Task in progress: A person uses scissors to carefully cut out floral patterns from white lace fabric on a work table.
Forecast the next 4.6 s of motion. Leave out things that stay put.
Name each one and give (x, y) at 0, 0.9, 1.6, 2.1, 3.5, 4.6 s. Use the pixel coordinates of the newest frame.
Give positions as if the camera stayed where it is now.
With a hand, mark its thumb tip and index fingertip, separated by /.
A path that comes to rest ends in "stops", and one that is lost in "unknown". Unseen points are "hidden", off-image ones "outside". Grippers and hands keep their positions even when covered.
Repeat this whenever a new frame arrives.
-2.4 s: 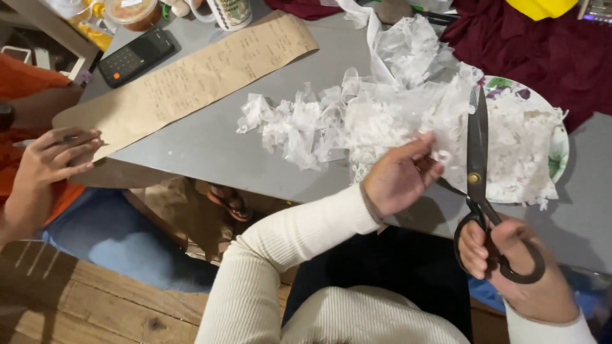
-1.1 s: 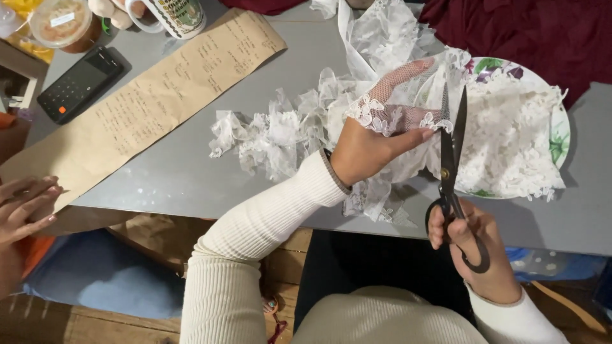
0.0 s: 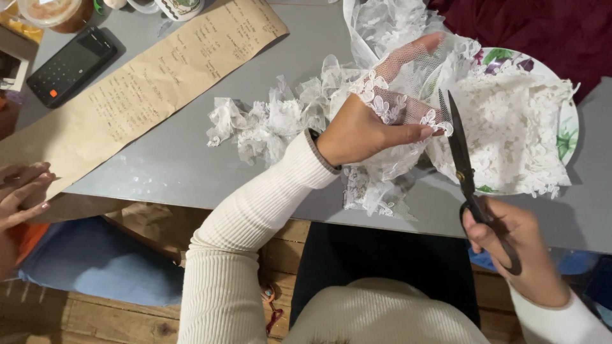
black scissors: (464, 176) (475, 176) (474, 162) (469, 164) (476, 172) (456, 176)
white floral lace fabric: (406, 119) (395, 119) (407, 110) (414, 118) (407, 131) (418, 130)
left hand: (436, 131)/(432, 42) (429, 134)/(431, 41) (424, 113)/(397, 109) (423, 133)/(431, 75) (432, 142)/(446, 67) (434, 131)/(434, 76)
right hand: (469, 227)/(467, 238) (482, 233)/(492, 240) (486, 203)/(484, 226) (478, 206)/(482, 234) (485, 230)/(490, 235) (467, 225)/(454, 231)

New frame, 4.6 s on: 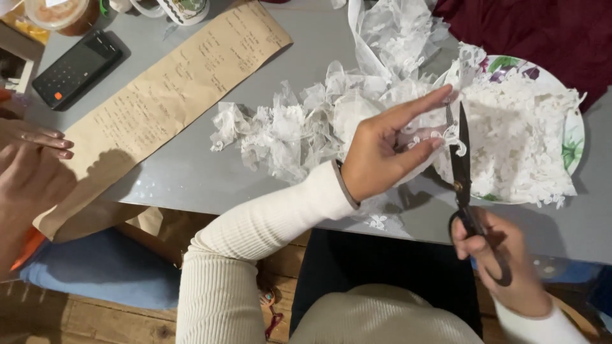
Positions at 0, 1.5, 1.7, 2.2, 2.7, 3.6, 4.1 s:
black scissors: (462, 186) (465, 190) (472, 189) (499, 166) (500, 145) (458, 162) (466, 165)
white floral lace fabric: (426, 141) (423, 142) (423, 143) (419, 151) (393, 132) (397, 128) (398, 131)
left hand: (442, 142)/(443, 88) (439, 146)/(437, 89) (440, 147)/(440, 87) (408, 112)/(443, 132) (410, 102)/(416, 62) (419, 127)/(400, 73) (423, 129)/(408, 73)
right hand: (474, 237)/(459, 242) (464, 241)/(466, 256) (470, 243)/(482, 257) (500, 227)/(541, 201) (490, 202)/(533, 188) (422, 199)/(475, 215) (431, 208)/(487, 224)

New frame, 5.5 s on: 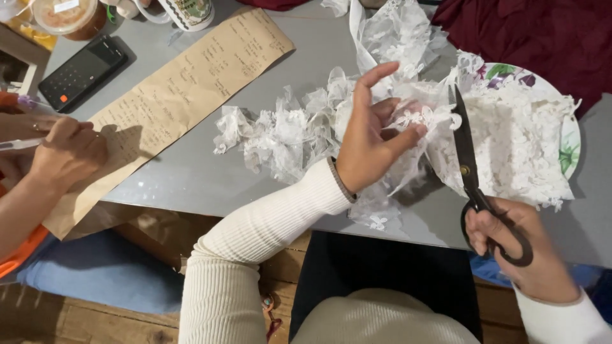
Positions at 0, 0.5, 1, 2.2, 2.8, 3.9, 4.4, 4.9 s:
black scissors: (468, 172) (485, 197) (485, 193) (479, 198) (481, 198) (473, 204) stops
white floral lace fabric: (416, 124) (419, 135) (407, 149) (412, 157) (410, 159) (413, 160) stops
left hand: (422, 132)/(404, 78) (411, 135)/(443, 95) (432, 163)/(453, 126) (433, 179)/(461, 131) (431, 182)/(460, 133) (436, 177)/(462, 126) stops
right hand: (475, 209)/(482, 243) (493, 247)/(496, 257) (507, 247)/(511, 249) (508, 252)/(509, 255) (507, 255)/(527, 259) (491, 255)/(498, 269) (495, 255)/(495, 268) (500, 258)/(497, 269)

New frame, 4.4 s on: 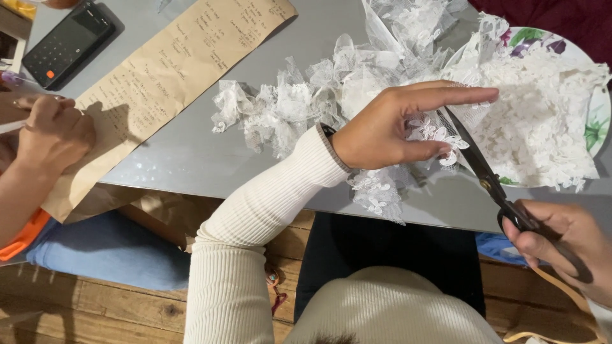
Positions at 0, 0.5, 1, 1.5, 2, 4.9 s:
white floral lace fabric: (430, 134) (429, 136) (429, 136) (428, 138) (427, 139) (419, 127)
left hand: (457, 153)/(489, 92) (452, 155)/(491, 96) (452, 156)/(491, 96) (452, 157)/(492, 100) (450, 157)/(492, 104) (429, 117)/(456, 63)
right hand: (509, 237)/(507, 249) (513, 240)/(509, 250) (517, 242)/(511, 248) (509, 241)/(512, 249) (521, 249)/(520, 252) unknown

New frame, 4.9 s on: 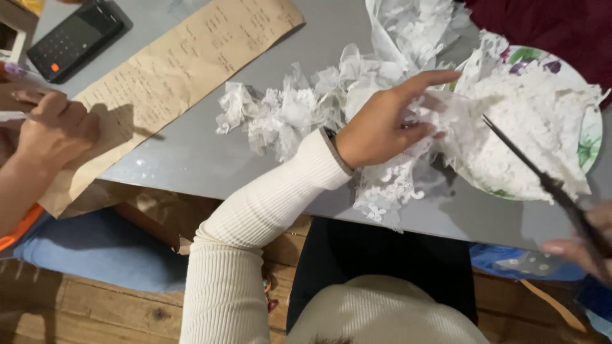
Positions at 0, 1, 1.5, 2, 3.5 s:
black scissors: hidden (485, 178) (484, 178) (485, 181) (513, 167)
white floral lace fabric: (421, 139) (425, 137) (429, 132) (432, 133) (432, 117)
left hand: (430, 129)/(458, 79) (441, 140)/(470, 93) (447, 138)/(462, 82) (450, 139)/(465, 85) (441, 116)/(431, 121)

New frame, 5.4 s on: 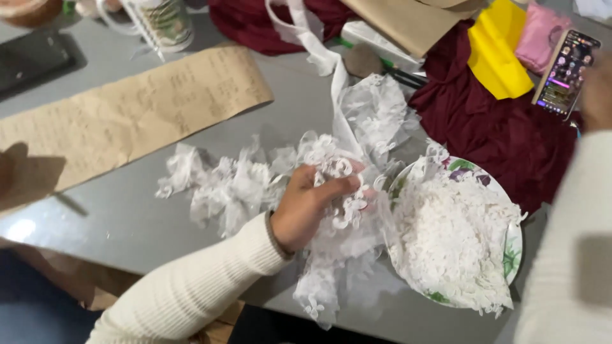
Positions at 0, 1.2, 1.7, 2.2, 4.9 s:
white floral lace fabric: (342, 205) (350, 205) (349, 210) (349, 206) (349, 222)
left hand: (362, 179)/(342, 191) (361, 192)/(339, 199) stops
right hand: (578, 64)/(567, 43) (562, 59)/(552, 55) unknown

